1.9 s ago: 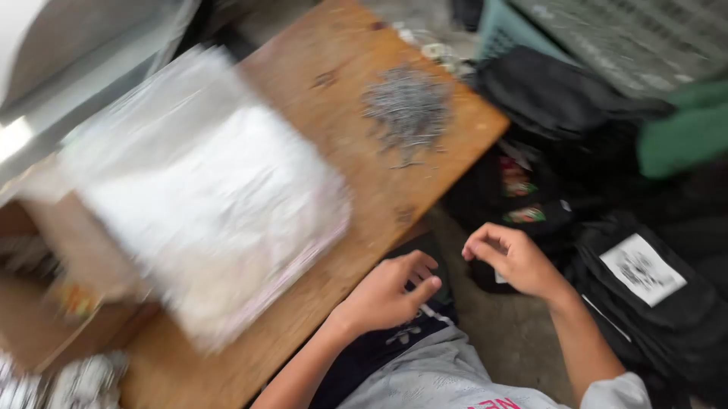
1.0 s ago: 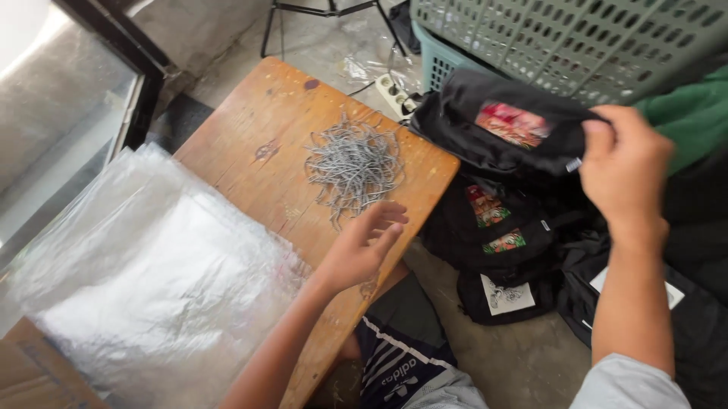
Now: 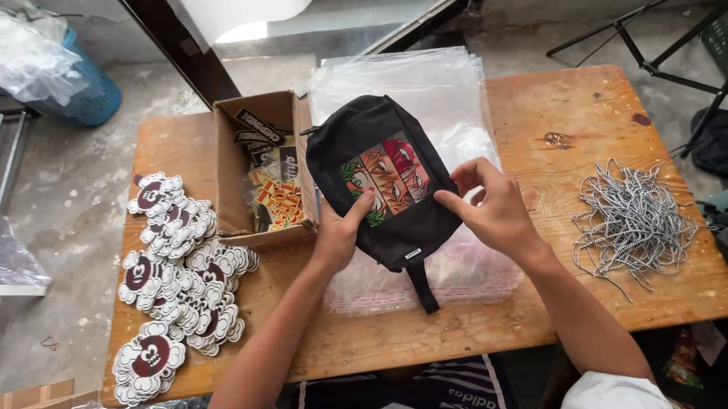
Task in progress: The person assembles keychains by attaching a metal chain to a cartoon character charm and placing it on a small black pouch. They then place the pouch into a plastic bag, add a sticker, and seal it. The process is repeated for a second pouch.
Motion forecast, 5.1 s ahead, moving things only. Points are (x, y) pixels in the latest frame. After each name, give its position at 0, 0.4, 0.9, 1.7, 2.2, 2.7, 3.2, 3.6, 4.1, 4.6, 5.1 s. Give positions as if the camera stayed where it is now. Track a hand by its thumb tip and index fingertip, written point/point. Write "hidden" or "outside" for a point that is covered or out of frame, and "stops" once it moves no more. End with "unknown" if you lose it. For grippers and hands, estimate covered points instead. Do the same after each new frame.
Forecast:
black pouch with anime print: (383, 182) (396, 196) (432, 229) (432, 229) (426, 200) stops
left hand: (373, 190)/(370, 171) (382, 199)/(382, 185) (414, 229)/(427, 223) (405, 223)/(410, 215) (412, 222)/(402, 199) (400, 219)/(361, 178) (432, 248)/(429, 225) (451, 259)/(454, 241) (445, 272)/(449, 257) (385, 304)/(391, 290) outside
right hand: (438, 195)/(456, 182) (458, 202)/(461, 181) (471, 172)/(476, 157) (490, 160)/(498, 158) (446, 182)/(461, 167) (458, 168)/(471, 158) (593, 198)/(591, 199) (582, 220)/(575, 212) (612, 187)/(609, 185) (605, 156)/(617, 161) (259, 327)/(269, 310)

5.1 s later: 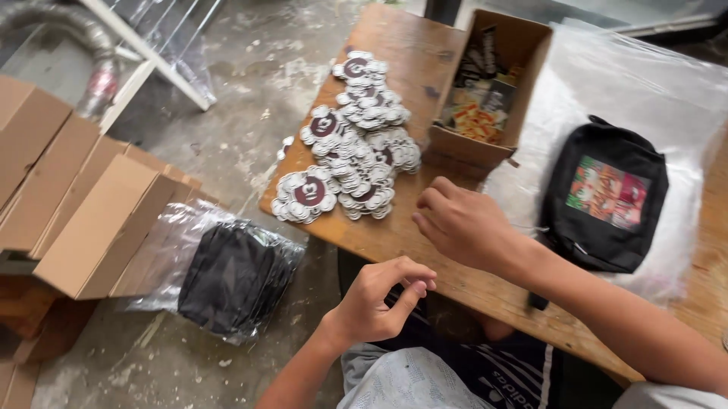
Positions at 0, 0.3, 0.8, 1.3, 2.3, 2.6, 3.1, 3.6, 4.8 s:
silver chain strand: hidden hidden hidden hidden (607, 227) outside (687, 227) (707, 228) hidden
cartoon character charm tag: (309, 191) (309, 191) (310, 188) (323, 178) (571, 212) (647, 193) (617, 202) (621, 215) (622, 212)
left hand: (423, 283)/(431, 279) (379, 288)/(386, 284) (357, 287)/(365, 281) (381, 254)/(390, 254) (588, 216)/(600, 209) (641, 207)/(631, 197) (612, 208)/(621, 209) (610, 222)/(619, 219) (599, 212)/(610, 208)
right hand: (415, 217)/(426, 209) (325, 214)/(333, 187) (330, 221)/(323, 174) (340, 210)/(344, 160) (609, 197)/(602, 193) outside (662, 205)/(663, 202) (646, 216)/(649, 214) (631, 216)/(640, 212)

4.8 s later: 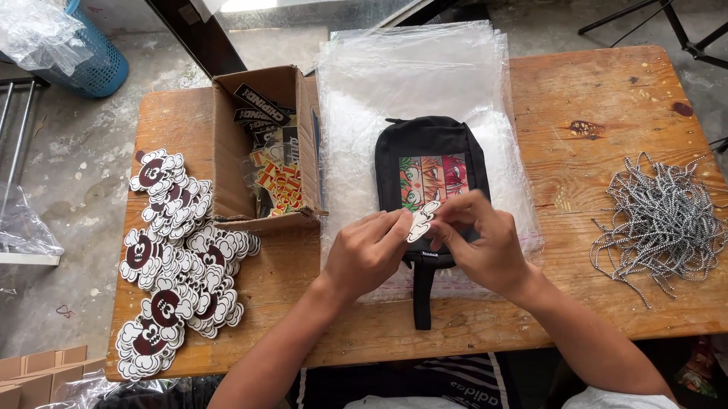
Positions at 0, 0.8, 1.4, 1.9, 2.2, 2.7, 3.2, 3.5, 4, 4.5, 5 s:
silver chain strand: hidden (465, 214) (486, 217) hidden hidden hidden (444, 242) (451, 240) (429, 237) (423, 233) (422, 234)
cartoon character charm tag: (422, 222) (428, 226) (500, 185) (471, 206) (464, 212) (462, 213) (447, 227) (444, 230) stops
left hand: (409, 226)/(415, 218) (411, 230)/(419, 219) (416, 266)/(439, 262) (424, 251)/(413, 263) (427, 257)/(435, 267) (426, 265)/(431, 270) (400, 235)/(403, 245) (418, 233)/(422, 241) (424, 238)/(424, 229) (419, 232)/(420, 226) (422, 235)/(418, 229)
right hand: (431, 222)/(434, 215) (493, 172)/(486, 173) (469, 223)/(468, 215) (447, 257)/(453, 250) (446, 263)/(454, 260) (443, 266)/(450, 263) (464, 233)/(467, 241) (468, 232)/(455, 237) (437, 223)/(430, 222) (425, 231)/(420, 223) (427, 236)/(424, 234)

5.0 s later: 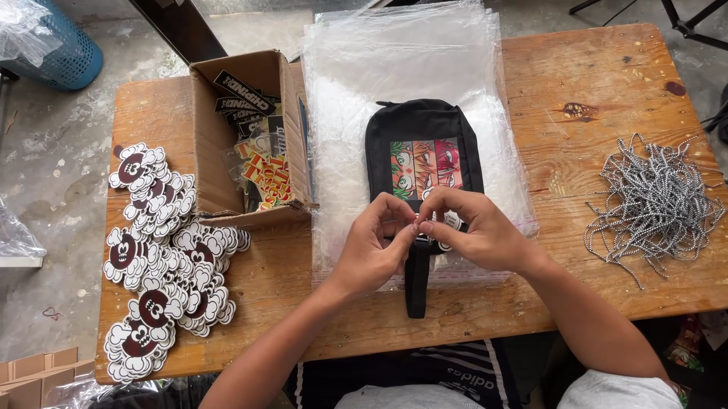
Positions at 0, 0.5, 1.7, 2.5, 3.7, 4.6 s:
silver chain strand: (417, 223) (417, 232) (424, 236) (422, 231) (416, 227) (417, 228)
left hand: (418, 224)/(413, 218) (412, 225)/(420, 213) (417, 232)/(420, 237) (412, 228)/(419, 223) (412, 227)/(414, 230) (413, 225)/(417, 224)
right hand: (423, 225)/(420, 223) (426, 222)/(423, 229) (431, 234)/(435, 237) (431, 225)/(427, 226) (420, 226)/(419, 225) (421, 226)/(418, 226)

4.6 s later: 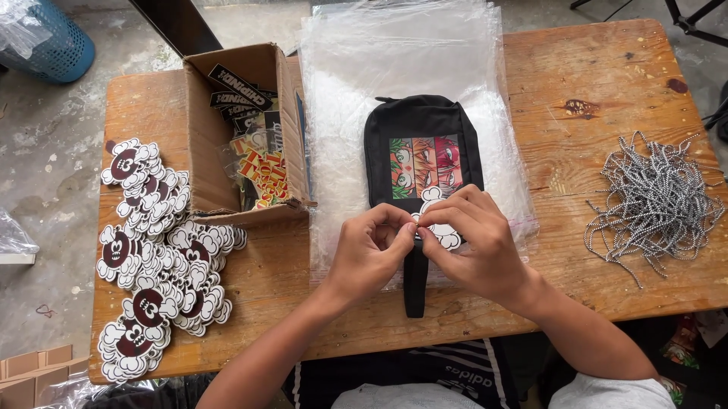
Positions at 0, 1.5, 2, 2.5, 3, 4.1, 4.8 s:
black pouch with anime print: (424, 169) (424, 169) (424, 169) (424, 169) (424, 169) (424, 169) (442, 174)
silver chain strand: (416, 227) (418, 229) (424, 229) (426, 230) (418, 236) (412, 230) (437, 230)
cartoon character charm tag: (439, 218) (437, 219) (439, 218) (438, 216) (438, 217) (414, 186) (433, 181)
left hand: (413, 225)/(417, 224) (412, 226)/(414, 228) (414, 223)/(414, 224) (417, 224)/(418, 223) (409, 225)/(409, 225) (389, 219)/(388, 202) (390, 184)/(378, 174)
right hand: (421, 225)/(418, 226) (421, 227)/(421, 224) (430, 220)/(429, 224) (435, 217)/(432, 221) (435, 253)/(431, 191) (424, 154)/(421, 167) (496, 179)/(494, 173)

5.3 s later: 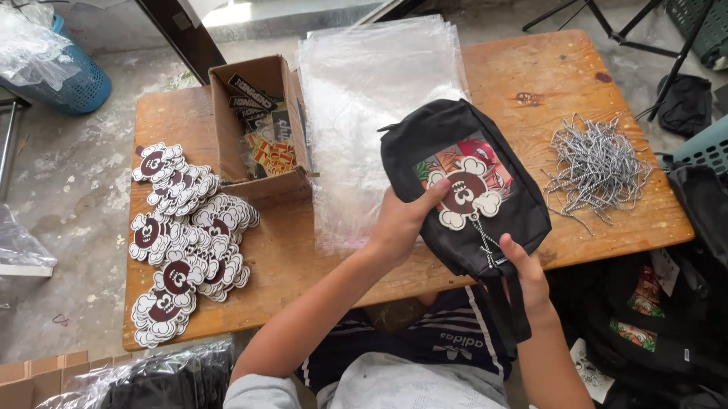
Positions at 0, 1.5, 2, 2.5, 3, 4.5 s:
black pouch with anime print: (466, 187) (485, 219) (434, 151) (432, 121) (431, 132) (422, 132)
cartoon character charm tag: (463, 193) (454, 215) (431, 146) (419, 113) (419, 121) hidden
clear plastic bag: (389, 134) (405, 140) (412, 140) (423, 144) (420, 137) (396, 135)
left hand: (460, 174)/(445, 181) (432, 196)/(431, 194) (444, 189)/(440, 188) (424, 195)/(434, 195) (370, 238)/(389, 200) (361, 173)/(354, 144)
right hand: (512, 240)/(504, 206) (500, 245)/(506, 225) (443, 179)/(443, 172) (439, 166)/(430, 167) (444, 187)/(452, 199) (379, 127)/(380, 109)

